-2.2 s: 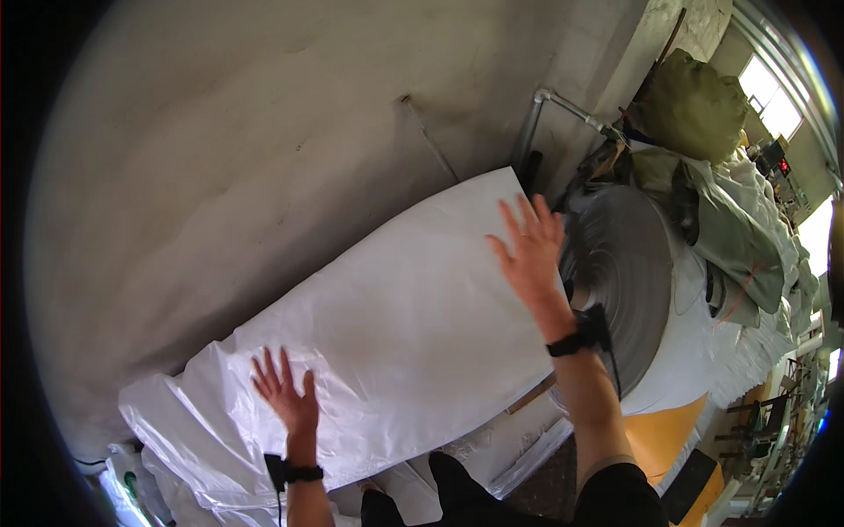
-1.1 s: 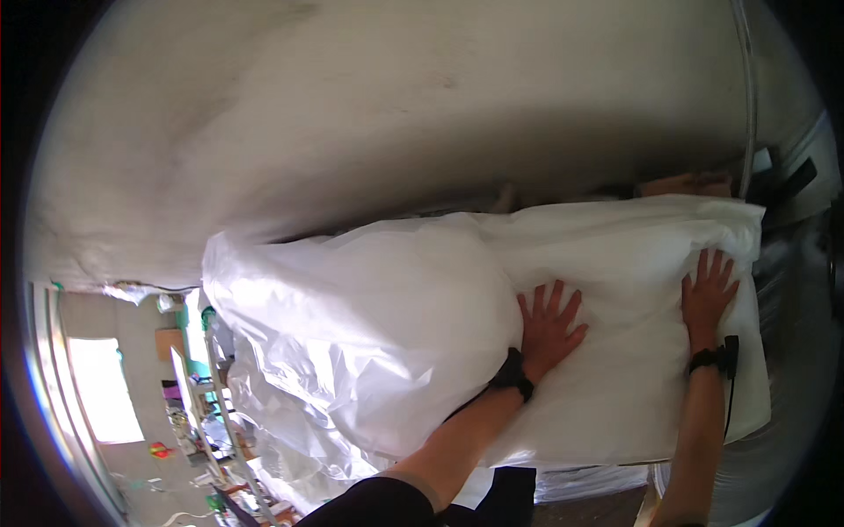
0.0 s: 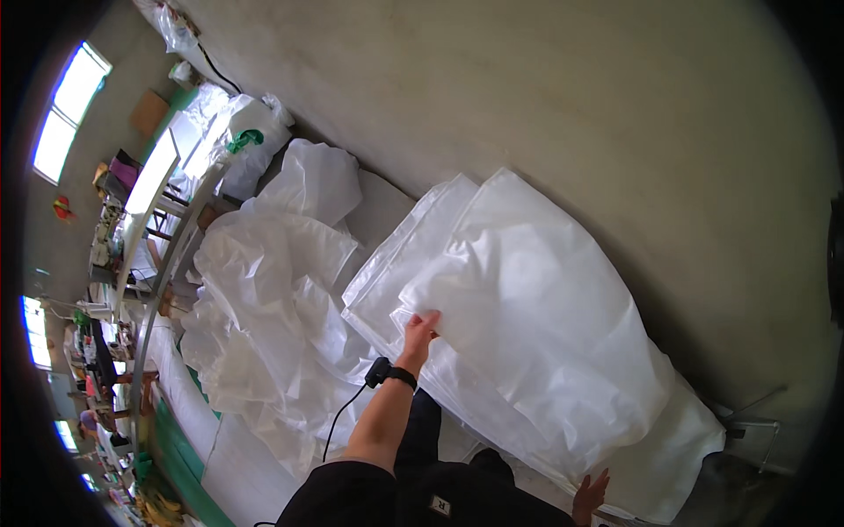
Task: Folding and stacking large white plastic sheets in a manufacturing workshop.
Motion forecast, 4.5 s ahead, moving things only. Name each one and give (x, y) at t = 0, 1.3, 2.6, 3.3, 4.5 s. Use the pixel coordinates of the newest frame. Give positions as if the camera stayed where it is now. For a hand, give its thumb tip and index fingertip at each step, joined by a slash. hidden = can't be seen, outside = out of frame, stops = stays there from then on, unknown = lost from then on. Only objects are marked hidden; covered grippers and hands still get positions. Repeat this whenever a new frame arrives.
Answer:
bundle of large white plastic sheets: (554, 336) (562, 377) (541, 351) (532, 351) (523, 334)
left hand: (438, 319)/(437, 319) (344, 330)/(337, 322) (468, 259)/(465, 239) (458, 383)/(448, 354) (445, 243)/(444, 223)
right hand: (589, 478)/(609, 469) (570, 480)/(587, 463) (642, 342)/(647, 347) (506, 443)/(522, 421) (466, 388)/(486, 355)

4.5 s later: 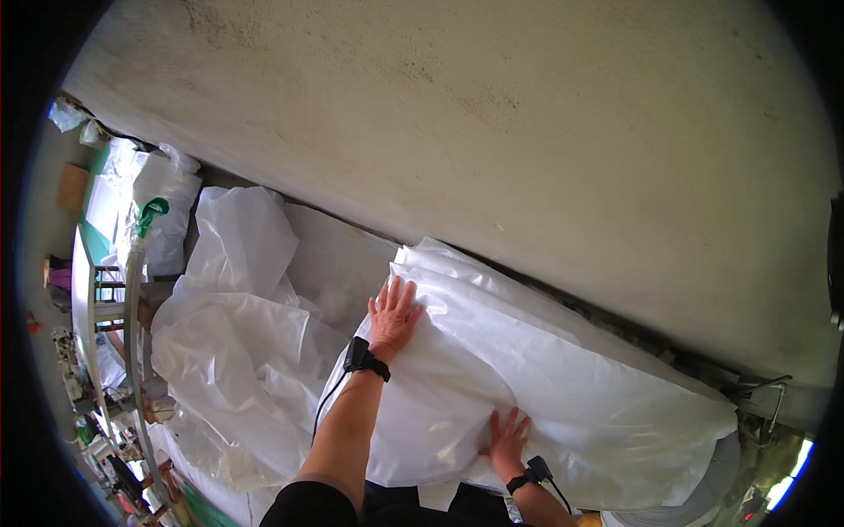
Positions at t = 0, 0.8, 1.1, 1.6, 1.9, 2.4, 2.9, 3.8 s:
bundle of large white plastic sheets: (534, 389) (532, 394) (529, 392) (533, 396) (524, 397) (537, 397) (542, 404) (551, 419)
left hand: (418, 310)/(409, 284) (427, 406)/(428, 401) (409, 242)/(397, 239) (429, 434)/(438, 429) (391, 242)/(384, 244) (435, 373)/(439, 367) (429, 348)/(425, 342) (414, 392)/(404, 391)
right hand: (483, 452)/(496, 415) (447, 393)/(436, 406) (433, 402)/(429, 404) (455, 392)/(446, 390) (440, 400)/(438, 397) (452, 391)/(446, 388) (457, 391)/(450, 387) (453, 449)/(450, 432)

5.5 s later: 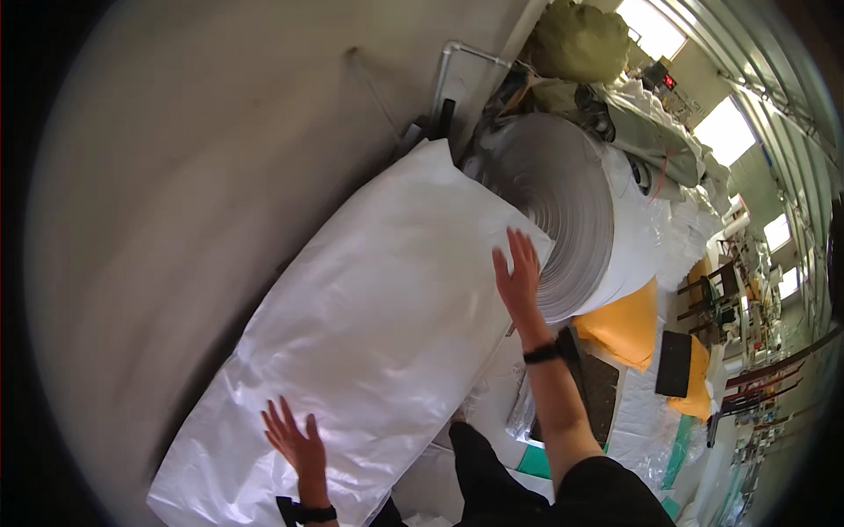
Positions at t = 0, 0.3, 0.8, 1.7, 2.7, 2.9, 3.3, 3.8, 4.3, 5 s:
bundle of large white plastic sheets: (369, 336) (393, 301) (380, 300) (336, 402) (330, 406) (317, 417) (296, 439) (266, 461) (281, 451) (293, 459)
left hand: (314, 418)/(285, 401) (331, 314)/(301, 301) (340, 318)/(313, 310) (296, 368)/(269, 366) (278, 348)/(253, 341) (213, 438)/(192, 433) (388, 423)/(355, 411) (210, 508)/(191, 505) (198, 523)/(189, 524) outside
right hand: (494, 254)/(510, 229) (402, 216)/(402, 188) (393, 233)/(390, 206) (389, 305)/(374, 284) (393, 304)/(378, 285) (390, 301)/(374, 283) (374, 366)/(359, 343) (371, 409)/(351, 392) (368, 444)/(354, 424) (232, 461)/(213, 440)

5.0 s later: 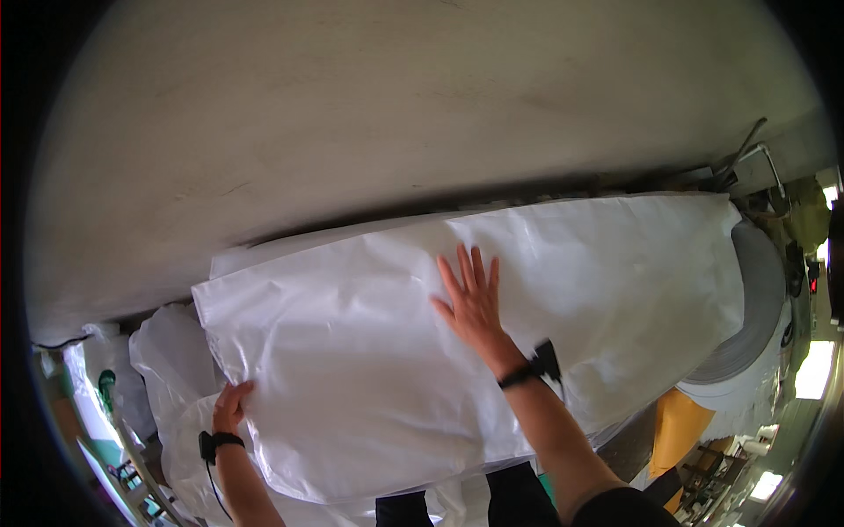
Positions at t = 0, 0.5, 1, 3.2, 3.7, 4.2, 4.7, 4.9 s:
bundle of large white plastic sheets: (475, 343) (497, 317) (626, 308) (591, 299) (592, 310) (585, 303) (599, 303) (595, 303)
left hand: (242, 386)/(240, 379) (221, 447)/(239, 441) (682, 302)/(666, 279) (442, 211)/(437, 212) (385, 214)/(376, 216) (376, 287)/(366, 263) (530, 356)/(511, 321) (542, 343)/(529, 309)
right hand: (433, 304)/(442, 265) (443, 388)/(449, 355) (472, 449)/(472, 429) (506, 470)/(510, 449) (468, 482)/(473, 463) (570, 473)/(565, 462) (547, 389)/(536, 352) (552, 371)/(553, 345)

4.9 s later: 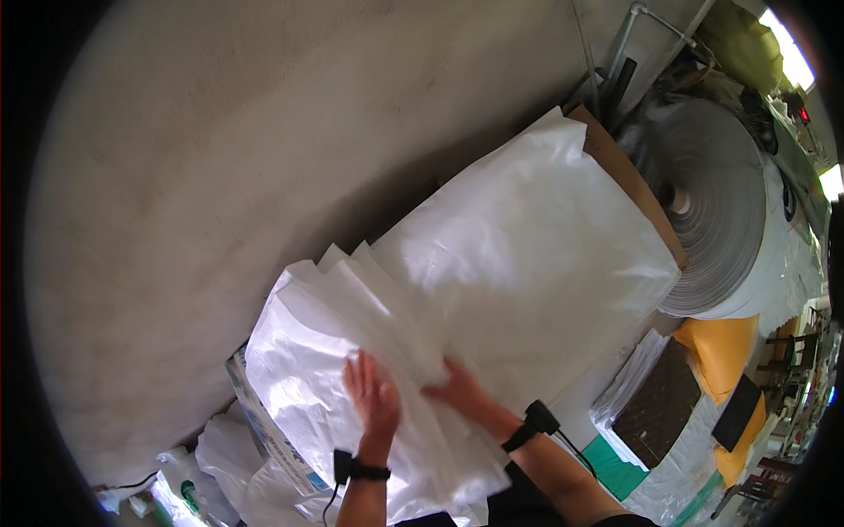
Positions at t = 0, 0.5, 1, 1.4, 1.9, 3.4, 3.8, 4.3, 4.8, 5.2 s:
bundle of large white plastic sheets: (455, 316) (457, 302) (476, 274) (457, 289) (427, 337) (414, 339) (417, 325) (457, 311) (631, 260) (606, 263)
left hand: (391, 377)/(370, 353) (330, 338)/(305, 323) (389, 286)/(372, 272) (400, 279)/(384, 269) (344, 431)/(314, 422) (485, 428)/(474, 414) (344, 460)/(319, 457) (323, 462)/(315, 452) (607, 213)/(586, 188) (600, 196)/(582, 192)
right hand: (424, 395)/(432, 367) (424, 444)/(412, 423) (459, 386)/(456, 368) (467, 383)/(465, 363) (473, 374)/(484, 342) (387, 296)/(385, 269) (383, 294)/(383, 266) (471, 389)/(470, 363) (521, 335)/(494, 335) (563, 381)/(538, 375)

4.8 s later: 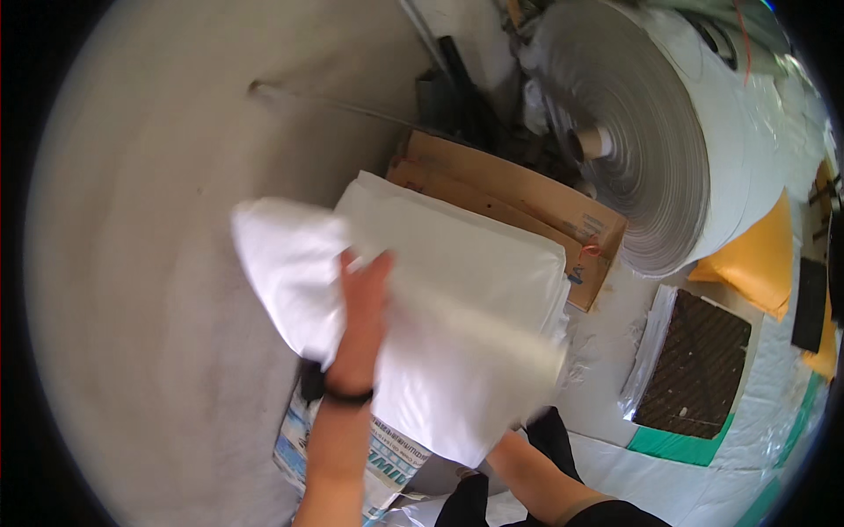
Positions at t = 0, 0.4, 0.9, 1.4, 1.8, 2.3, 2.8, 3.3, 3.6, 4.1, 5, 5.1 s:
bundle of large white plastic sheets: (429, 310) (442, 303) (453, 310) (450, 317) (430, 337) (394, 384) (412, 383) stops
dark brown square board: (694, 366) (694, 366) (694, 366) (694, 366) (694, 366) (694, 366) (694, 366) (701, 367) (716, 369) (746, 352) (648, 291) (641, 289)
left hand: (380, 272)/(356, 255) (446, 211)/(431, 216) (328, 327)/(289, 301) (350, 338)/(344, 325) (305, 377)/(323, 370) (295, 416)/(278, 412) (553, 490)/(557, 478) (572, 450)/(566, 445) (631, 397)/(618, 404) (663, 395)/(665, 390) (554, 327)/(573, 323) (557, 330)/(575, 325)
right hand: (420, 391)/(406, 393) (480, 424)/(465, 418) (514, 432)/(512, 434) (544, 394)/(559, 369) (537, 403)/(542, 383) (497, 391)/(517, 369) (654, 431)/(649, 431) (662, 424)/(655, 426) (685, 421)/(680, 422) (727, 392)/(726, 386) (642, 318)/(641, 313) (640, 329)/(638, 325)

